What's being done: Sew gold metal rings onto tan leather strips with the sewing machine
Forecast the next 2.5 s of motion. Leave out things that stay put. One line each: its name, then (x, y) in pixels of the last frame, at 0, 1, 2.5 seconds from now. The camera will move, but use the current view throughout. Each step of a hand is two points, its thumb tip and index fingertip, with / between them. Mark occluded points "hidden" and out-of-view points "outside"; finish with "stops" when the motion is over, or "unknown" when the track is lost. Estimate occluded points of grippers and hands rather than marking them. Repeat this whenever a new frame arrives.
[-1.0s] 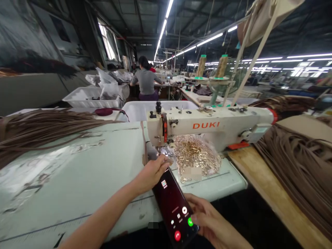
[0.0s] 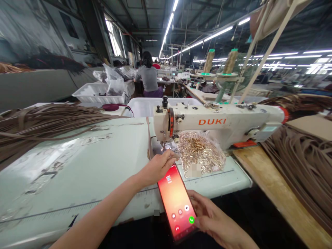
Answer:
smartphone: (176, 201) (178, 204) (170, 205)
right hand: (194, 228)/(182, 194) (199, 203)/(184, 195) (182, 233)/(174, 198)

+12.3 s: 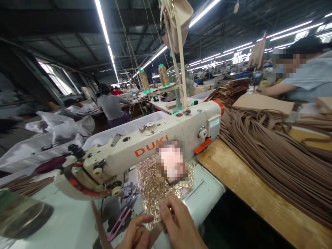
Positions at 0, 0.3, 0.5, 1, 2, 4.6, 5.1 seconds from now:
tan leather strip: (155, 233) (160, 218) (167, 203) (173, 191) (173, 191) (173, 191) (126, 229)
gold metal ring clasp: hidden (171, 215) (181, 202) hidden hidden outside (131, 239)
right hand: (159, 207)/(162, 217) (172, 188)/(170, 199) (179, 178)/(178, 179) (185, 154)/(180, 148) (177, 140)/(183, 154) outside/(154, 242) (129, 236)/(128, 237)

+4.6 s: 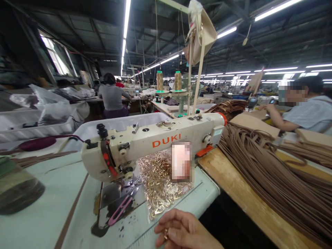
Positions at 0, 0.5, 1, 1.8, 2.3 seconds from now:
tan leather strip: (70, 216) (68, 236) outside outside outside
gold metal ring clasp: (166, 234) (141, 221) (125, 224) (116, 235) (114, 240)
right hand: (173, 234)/(164, 225) (141, 217)/(137, 219) (124, 224)/(121, 219) (118, 240)/(113, 237) (117, 244)/(113, 247)

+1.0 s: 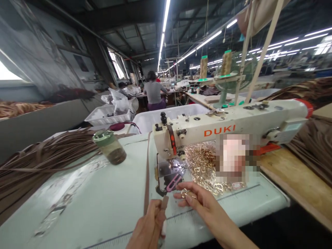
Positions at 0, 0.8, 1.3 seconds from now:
gold metal ring clasp: (184, 194) (177, 199) (176, 202)
left hand: (160, 207)/(165, 213) (166, 209)/(169, 206) (170, 208)/(171, 199)
right hand: (185, 194)/(180, 189) (180, 203)/(176, 199) (181, 206)/(178, 206)

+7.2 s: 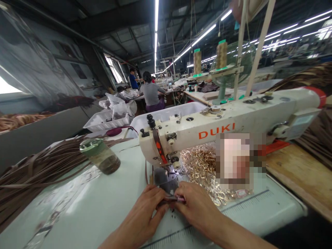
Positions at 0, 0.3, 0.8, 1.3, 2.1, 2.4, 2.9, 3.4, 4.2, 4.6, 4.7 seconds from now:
tan leather strip: (147, 181) (155, 183) (160, 178) (164, 178) (167, 178) (168, 177) (165, 176) (165, 175) stops
pink thread snips: (175, 199) (172, 185) hidden hidden hidden hidden hidden hidden hidden hidden hidden
left hand: (167, 204)/(170, 205) (166, 187)/(166, 190) (163, 179)/(164, 180) (159, 184)/(168, 181) (157, 184)/(167, 176) (159, 182)/(167, 175) (162, 177)/(167, 174) (162, 176)/(169, 174) (163, 175)/(169, 173) stops
right hand: (174, 203)/(179, 207) (174, 187)/(176, 191) (176, 189)/(170, 188) (176, 190)/(170, 186) (176, 191)/(173, 178) (180, 190)/(174, 179) (178, 190)/(171, 179) (182, 186)/(173, 180) (182, 182)/(177, 182) (180, 171)/(176, 170) (179, 170)/(176, 169)

